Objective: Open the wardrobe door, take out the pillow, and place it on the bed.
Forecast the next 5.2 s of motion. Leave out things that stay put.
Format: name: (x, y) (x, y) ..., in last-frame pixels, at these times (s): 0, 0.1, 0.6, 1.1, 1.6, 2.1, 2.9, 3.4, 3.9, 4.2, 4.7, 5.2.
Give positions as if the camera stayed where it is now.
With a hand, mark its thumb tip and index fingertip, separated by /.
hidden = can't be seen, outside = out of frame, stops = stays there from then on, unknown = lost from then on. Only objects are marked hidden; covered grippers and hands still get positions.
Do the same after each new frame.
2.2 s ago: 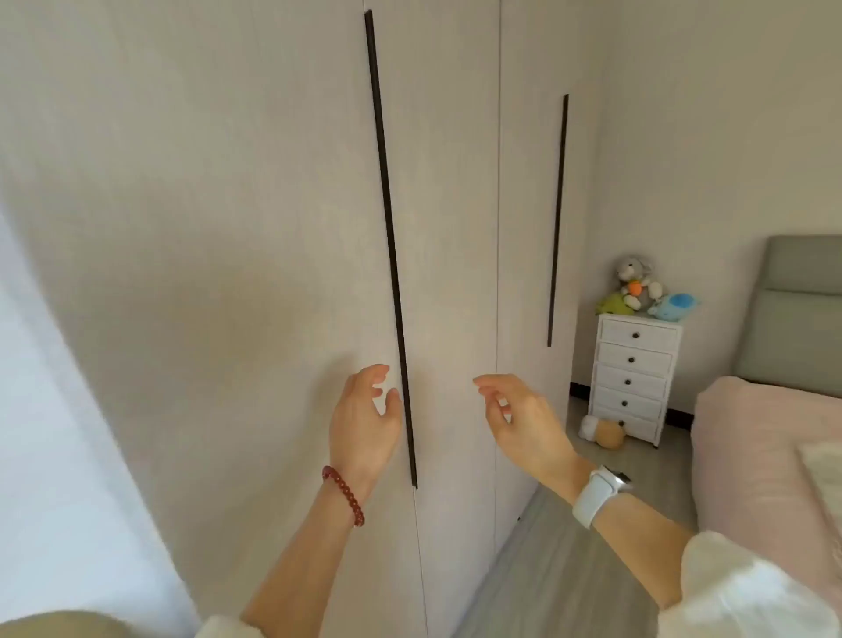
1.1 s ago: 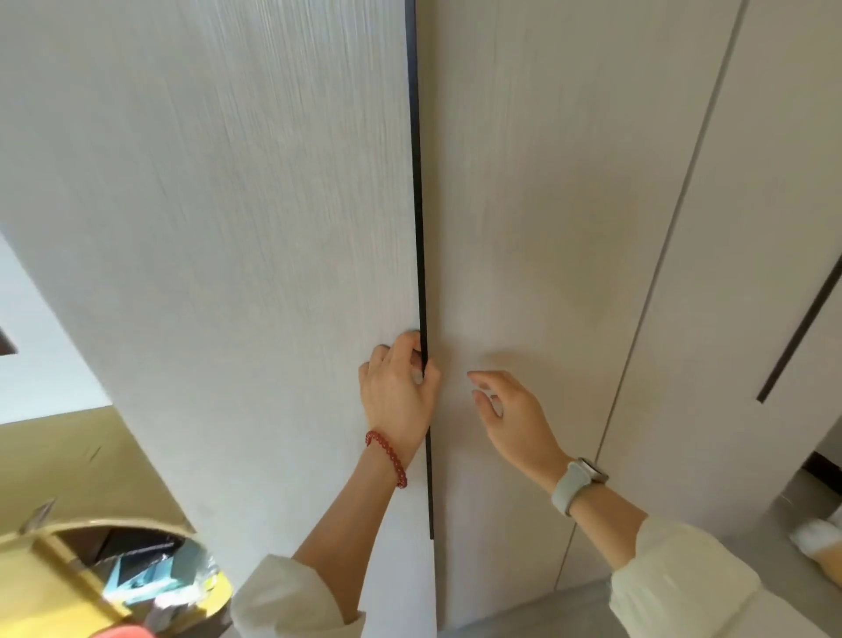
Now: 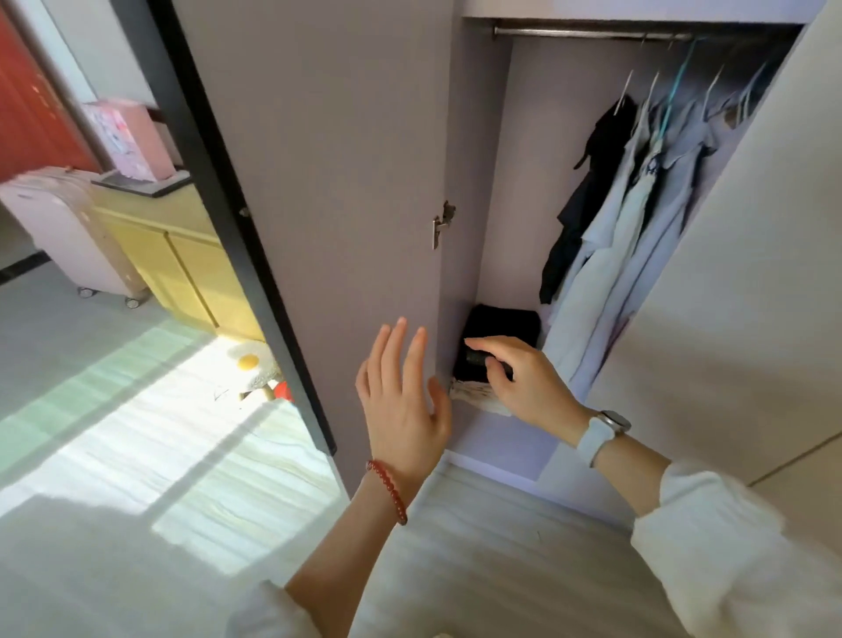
plain wardrobe door without handle: (737, 316) (737, 316) (737, 316) outside outside outside outside stops
left hand: (430, 378)/(423, 329) (455, 359)/(452, 317) (714, 184)/(720, 127) (767, 184)/(816, 122) outside outside outside outside outside outside outside unknown
right hand: (491, 359)/(468, 340) (531, 355)/(508, 337) (767, 266)/(758, 231) (841, 247)/outside outside outside outside outside outside outside unknown

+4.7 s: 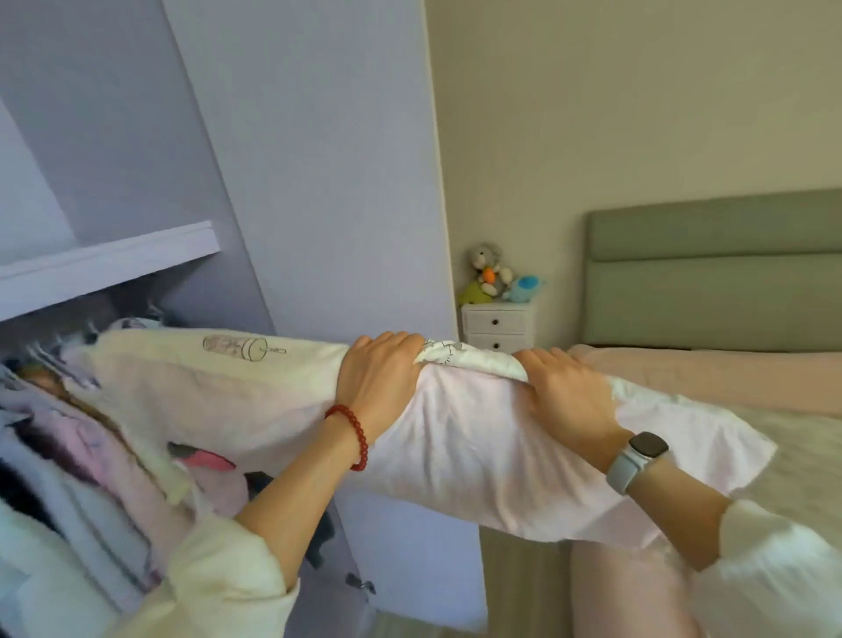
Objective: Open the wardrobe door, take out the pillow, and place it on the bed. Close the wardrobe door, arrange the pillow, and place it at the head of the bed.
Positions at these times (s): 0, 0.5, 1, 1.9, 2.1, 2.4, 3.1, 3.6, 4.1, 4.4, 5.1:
plain wardrobe door without handle: (349, 250) (349, 250) (349, 250) (350, 296) (308, 331) (204, 362) (224, 372) stops
cartoon-print pillow: (441, 428) outside outside stops
left hand: (408, 361)/(412, 361) (773, 493)/(775, 499) (747, 437)/(757, 424) (351, 358)/(347, 324) (314, 385)/(313, 341) (118, 455)/(124, 390) outside unknown
right hand: (529, 389)/(521, 376) outside outside (418, 361)/(411, 331) (346, 417)/(330, 380) (219, 470)/(169, 425) outside unknown

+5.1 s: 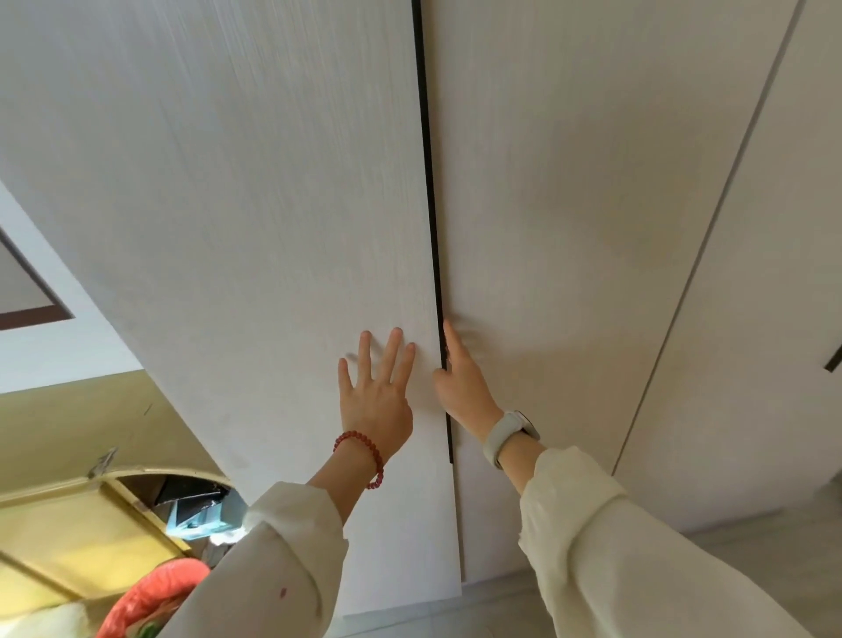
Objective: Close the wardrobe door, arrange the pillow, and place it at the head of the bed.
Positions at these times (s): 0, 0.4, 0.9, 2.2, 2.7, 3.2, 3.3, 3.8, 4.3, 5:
left hand: (400, 392)/(408, 338) (391, 391)/(403, 337) (383, 388)/(395, 331) unknown

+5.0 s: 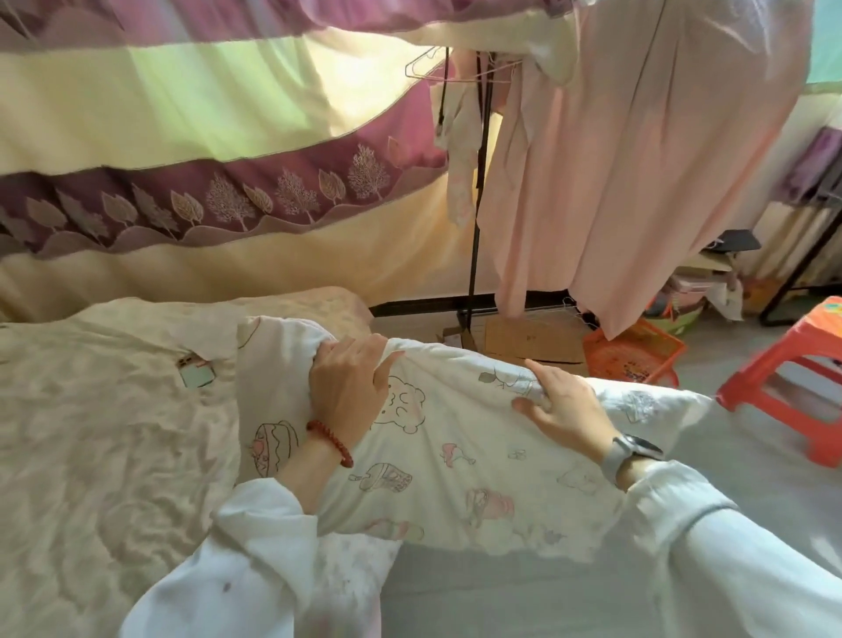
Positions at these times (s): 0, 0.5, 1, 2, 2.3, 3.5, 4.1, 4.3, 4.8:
cartoon-print pillow: (454, 447) (423, 280) (357, 210) (253, 168) (234, 188) (5, 223) outside outside outside
left hand: (395, 333)/(376, 357) (354, 217)/(345, 232) (324, 190)/(321, 190) (215, 141)/(210, 147) (186, 157)/(180, 163) outside outside outside outside
right hand: (511, 397)/(525, 358) (458, 232)/(453, 233) (366, 173)/(358, 169) (240, 141)/(232, 141) (208, 154)/(199, 156) outside outside outside outside

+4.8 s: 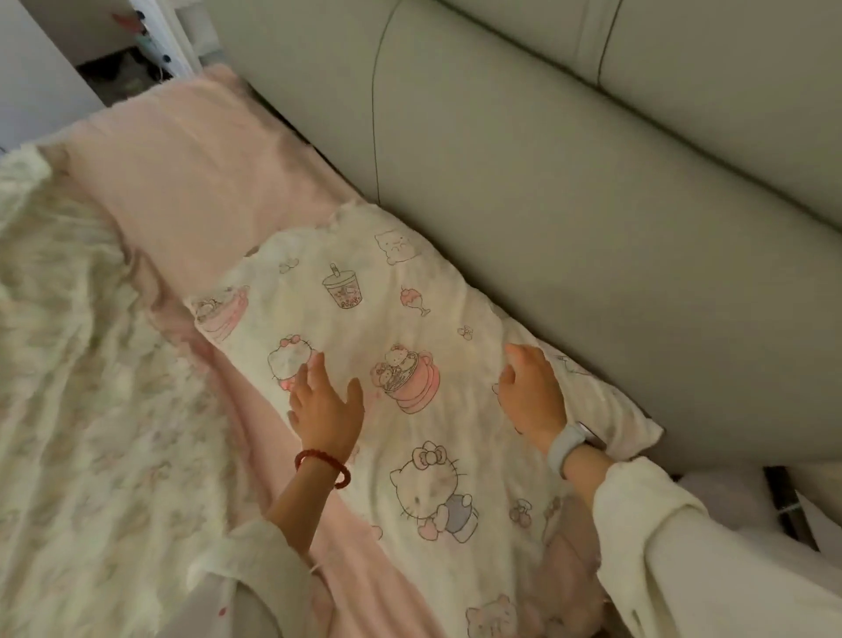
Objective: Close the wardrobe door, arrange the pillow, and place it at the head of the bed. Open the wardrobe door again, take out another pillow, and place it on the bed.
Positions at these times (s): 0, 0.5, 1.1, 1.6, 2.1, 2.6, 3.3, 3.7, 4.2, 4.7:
cartoon-print pillow: (414, 401) (401, 405) (422, 419) (408, 420) (421, 392) stops
left hand: (355, 377)/(319, 350) (354, 385)/(299, 372) (386, 444)/(321, 454) (369, 473)/(345, 467) (436, 479)/(366, 448) (428, 485)/(366, 436) outside unknown
right hand: (512, 366)/(505, 355) (494, 335)/(514, 345) (602, 426)/(607, 415) (582, 457)/(612, 453) (524, 441)/(533, 403) (497, 429)/(504, 385) outside unknown

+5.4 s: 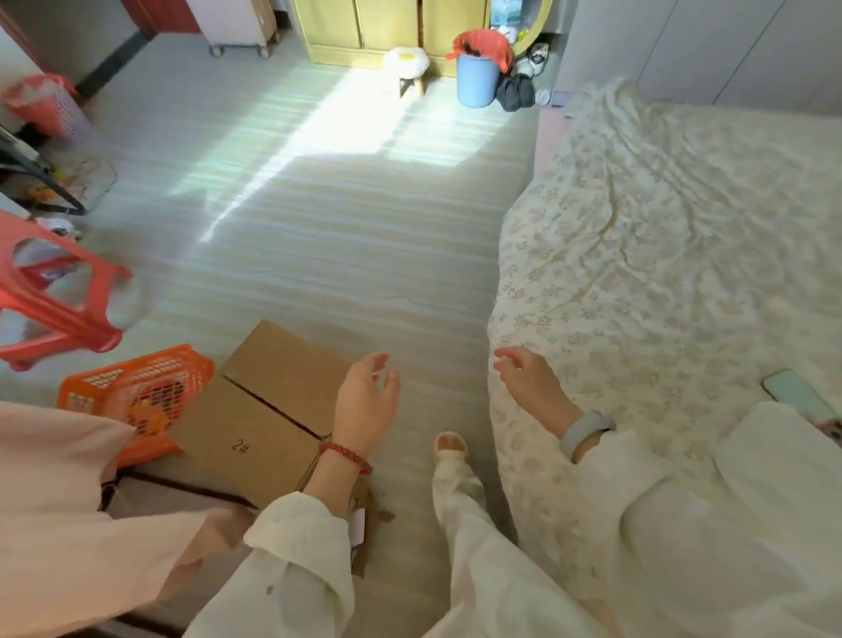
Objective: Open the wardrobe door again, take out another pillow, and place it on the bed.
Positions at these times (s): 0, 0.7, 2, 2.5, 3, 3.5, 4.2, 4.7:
second wardrobe door with long black handle: (783, 55) (783, 55) (783, 55) (783, 55) (783, 55) (783, 55) outside outside
left hand: (394, 366)/(385, 350) (443, 80)/(441, 82) outside outside outside outside outside outside
right hand: (501, 357)/(492, 352) (516, 105)/(512, 110) outside outside outside outside outside outside

